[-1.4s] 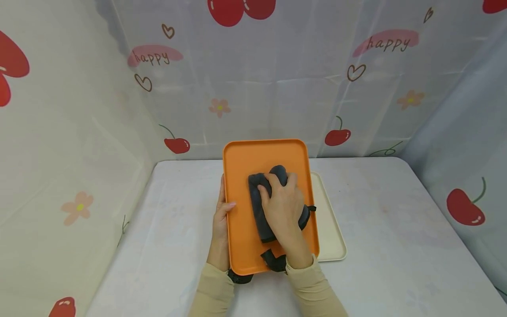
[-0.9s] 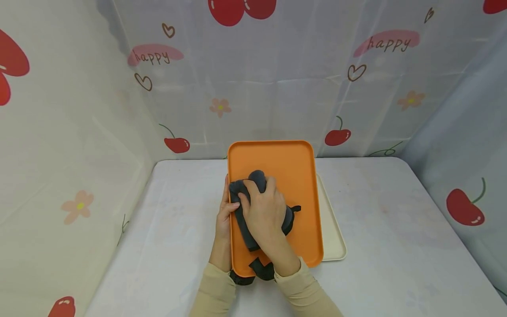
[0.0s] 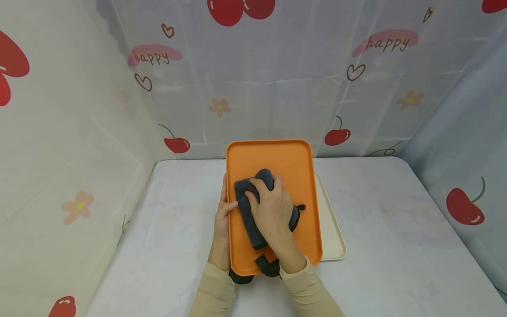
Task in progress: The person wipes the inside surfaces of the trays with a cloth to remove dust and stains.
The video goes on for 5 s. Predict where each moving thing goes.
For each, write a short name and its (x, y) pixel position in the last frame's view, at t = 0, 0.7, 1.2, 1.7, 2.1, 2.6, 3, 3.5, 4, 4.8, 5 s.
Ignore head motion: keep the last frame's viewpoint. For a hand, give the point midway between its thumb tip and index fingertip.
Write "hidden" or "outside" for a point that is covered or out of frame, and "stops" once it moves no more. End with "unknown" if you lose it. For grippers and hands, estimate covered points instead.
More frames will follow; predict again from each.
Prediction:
orange plastic tray: (273, 204) (262, 203) (263, 203) (263, 203) (264, 203) (268, 205) (269, 205) (268, 205) (267, 204) (262, 202) (263, 203)
dark gray folded cloth: (264, 210) (301, 204) (304, 206) (301, 206) (286, 211) (263, 218) (256, 220) (256, 220) (266, 219) (305, 214) (306, 215)
right hand: (251, 184) (292, 179) (296, 181) (293, 182) (276, 186) (250, 193) (243, 196) (242, 196) (252, 196) (294, 190) (297, 191)

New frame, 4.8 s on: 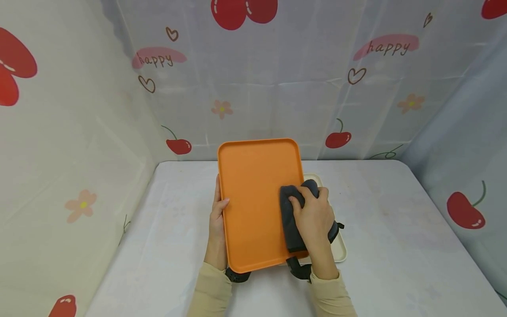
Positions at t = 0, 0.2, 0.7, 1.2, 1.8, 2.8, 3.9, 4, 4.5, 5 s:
dark gray folded cloth: (306, 216) (306, 217) (302, 219) (289, 223) (261, 229) (261, 231) (308, 225) (307, 225) (303, 227) (286, 231)
right hand: (295, 192) (298, 192) (297, 194) (281, 197) (249, 204) (247, 208) (299, 200) (299, 200) (297, 201) (276, 205)

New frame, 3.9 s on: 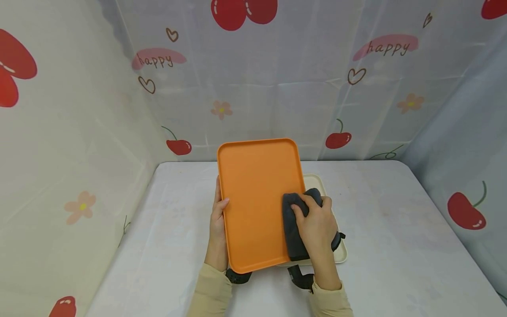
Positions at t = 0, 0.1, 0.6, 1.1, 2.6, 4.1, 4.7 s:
dark gray folded cloth: (308, 225) (308, 225) (304, 227) (286, 232) (260, 240) (308, 234) (299, 237)
right hand: (299, 200) (299, 200) (297, 201) (276, 206) (245, 217) (301, 208) (292, 212)

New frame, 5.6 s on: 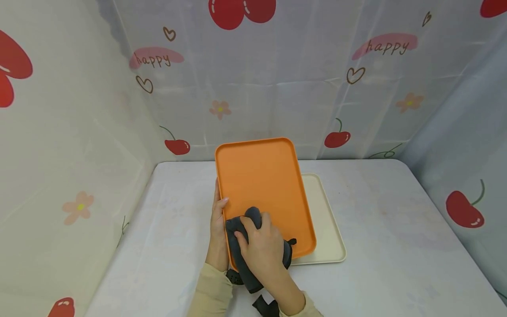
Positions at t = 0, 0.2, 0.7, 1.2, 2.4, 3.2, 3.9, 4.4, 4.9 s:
dark gray folded cloth: (256, 249) (256, 249) (257, 249) (273, 246) (304, 239) (287, 247) (256, 257) (255, 261) (258, 266)
right hand: (241, 225) (240, 225) (241, 226) (257, 222) (297, 214) (278, 221) (243, 232) (238, 239) (239, 249)

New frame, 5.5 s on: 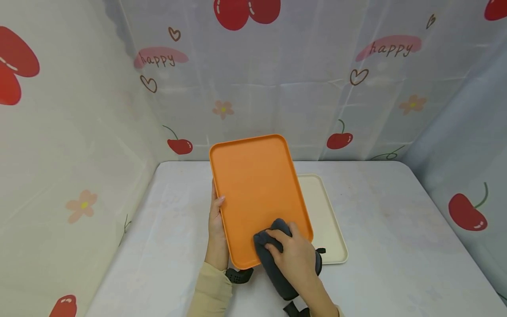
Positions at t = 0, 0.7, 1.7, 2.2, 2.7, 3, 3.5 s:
orange plastic tray: (259, 200) (258, 200) (255, 202) (230, 205) (220, 213) (222, 216) (224, 218)
dark gray folded cloth: (285, 258) (316, 250) (341, 237) (371, 233) (381, 236) (379, 237) (376, 239)
left hand: (221, 186) (221, 186) (215, 187) (193, 187) (190, 192) (194, 193) (196, 200)
right hand: (267, 239) (299, 231) (327, 215) (361, 211) (372, 214) (370, 216) (367, 217)

